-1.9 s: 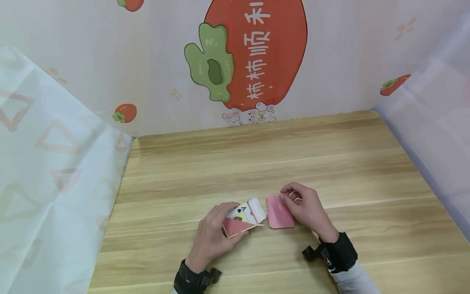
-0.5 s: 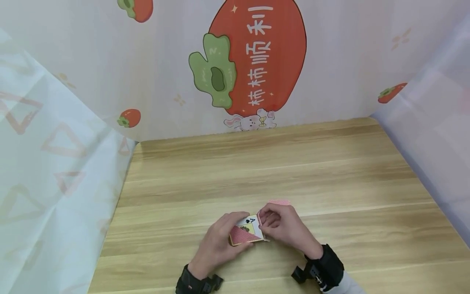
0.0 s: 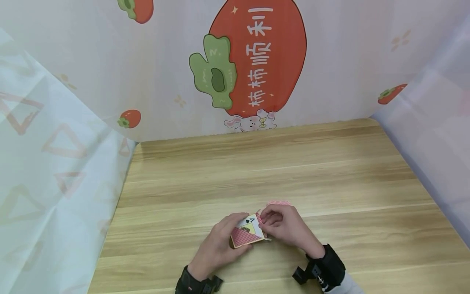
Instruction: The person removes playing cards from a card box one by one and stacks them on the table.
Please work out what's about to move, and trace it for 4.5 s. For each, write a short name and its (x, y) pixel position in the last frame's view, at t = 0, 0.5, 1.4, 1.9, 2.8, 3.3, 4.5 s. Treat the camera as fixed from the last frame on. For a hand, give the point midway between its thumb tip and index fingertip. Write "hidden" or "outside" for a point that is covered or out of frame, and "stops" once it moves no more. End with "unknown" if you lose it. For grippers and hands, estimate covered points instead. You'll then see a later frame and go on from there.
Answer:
red and white card box: (247, 230) (244, 227) (240, 220) (240, 221) (241, 222) (242, 224) (244, 227)
red-backed playing card: (260, 219) (264, 216) (283, 204) (284, 214) (280, 215) stops
left hand: (247, 232) (244, 229) (237, 223) (238, 223) (239, 224) (240, 225) (244, 229)
right hand: (257, 226) (263, 218) (287, 196) (283, 204) (282, 205) (273, 204) (255, 223)

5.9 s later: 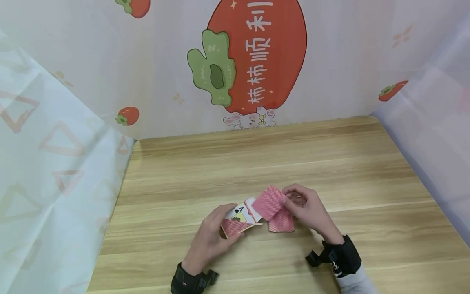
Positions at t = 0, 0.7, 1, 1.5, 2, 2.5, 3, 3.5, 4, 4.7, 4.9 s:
red and white card box: (238, 220) (239, 220) (240, 221) (239, 221) (240, 222) (243, 224) (247, 228) (247, 227) (245, 226) (241, 224) (240, 223)
red-backed playing card: (269, 203) (278, 211) (277, 214) stops
red-backed playing card: hidden hidden hidden hidden hidden hidden hidden hidden (260, 220) (262, 214) (266, 210)
left hand: (237, 222) (237, 222) (238, 222) (238, 223) (239, 224) (242, 226) (246, 229) (246, 229) (244, 228) (241, 225) (240, 224)
right hand: (278, 199) (284, 200) (282, 202) (282, 204) (280, 202) (264, 212) (256, 223) (257, 224) (260, 221) (270, 211) (275, 206)

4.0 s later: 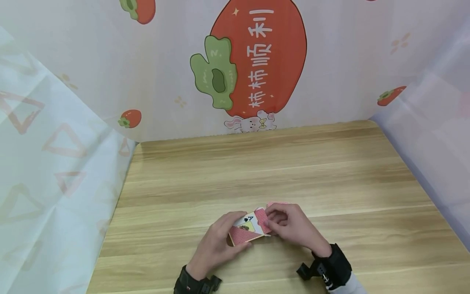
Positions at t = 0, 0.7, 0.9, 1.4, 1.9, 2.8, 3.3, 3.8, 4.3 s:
red-backed playing card: (262, 219) (264, 213) (268, 209) (278, 205) (282, 212) stops
right hand: (261, 223) (270, 213) (275, 208) (284, 199) (285, 202) (283, 206) (282, 203) (260, 223) (256, 225)

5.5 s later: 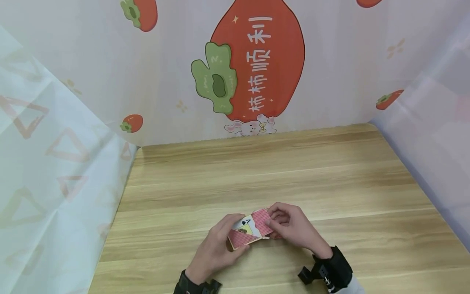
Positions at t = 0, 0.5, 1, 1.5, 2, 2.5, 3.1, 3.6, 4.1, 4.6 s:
red-backed playing card: (262, 221) (266, 215) (277, 210) (282, 208) (281, 218) (282, 226) stops
right hand: (263, 223) (275, 212) (281, 204) (288, 199) (282, 207) (282, 210) (275, 209) (256, 225) (256, 230) (261, 224)

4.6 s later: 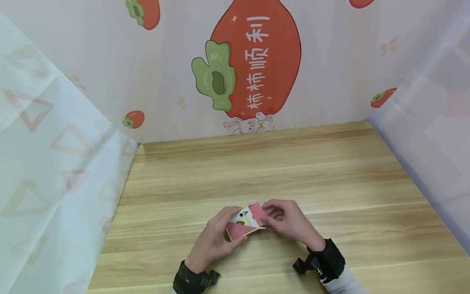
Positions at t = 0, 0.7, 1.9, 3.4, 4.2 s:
red-backed playing card: (258, 214) (276, 202) (278, 214) hidden hidden
right hand: (259, 217) (281, 193) (279, 202) (256, 221) (261, 214)

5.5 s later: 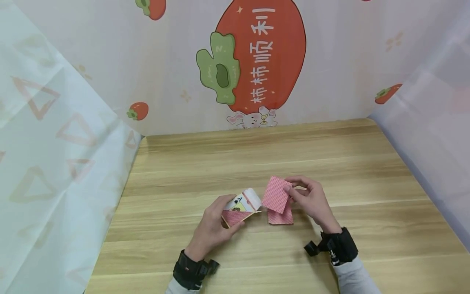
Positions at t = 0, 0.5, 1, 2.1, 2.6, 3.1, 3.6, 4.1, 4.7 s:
red and white card box: (238, 210) (238, 209) (238, 210) (239, 210) (245, 216) (245, 216) (243, 214) (238, 211) (237, 213)
red-backed playing card: (277, 194) (279, 198) (280, 207) (278, 215) stops
red-backed playing card: hidden hidden hidden hidden hidden (257, 206) (259, 205) (263, 199) (258, 201)
left hand: (237, 211) (236, 211) (237, 211) (238, 212) (244, 218) (244, 217) (242, 215) stops
right hand: (282, 186) (283, 188) (282, 195) (280, 194) (256, 211) (255, 213) (260, 207) (272, 196) (266, 200)

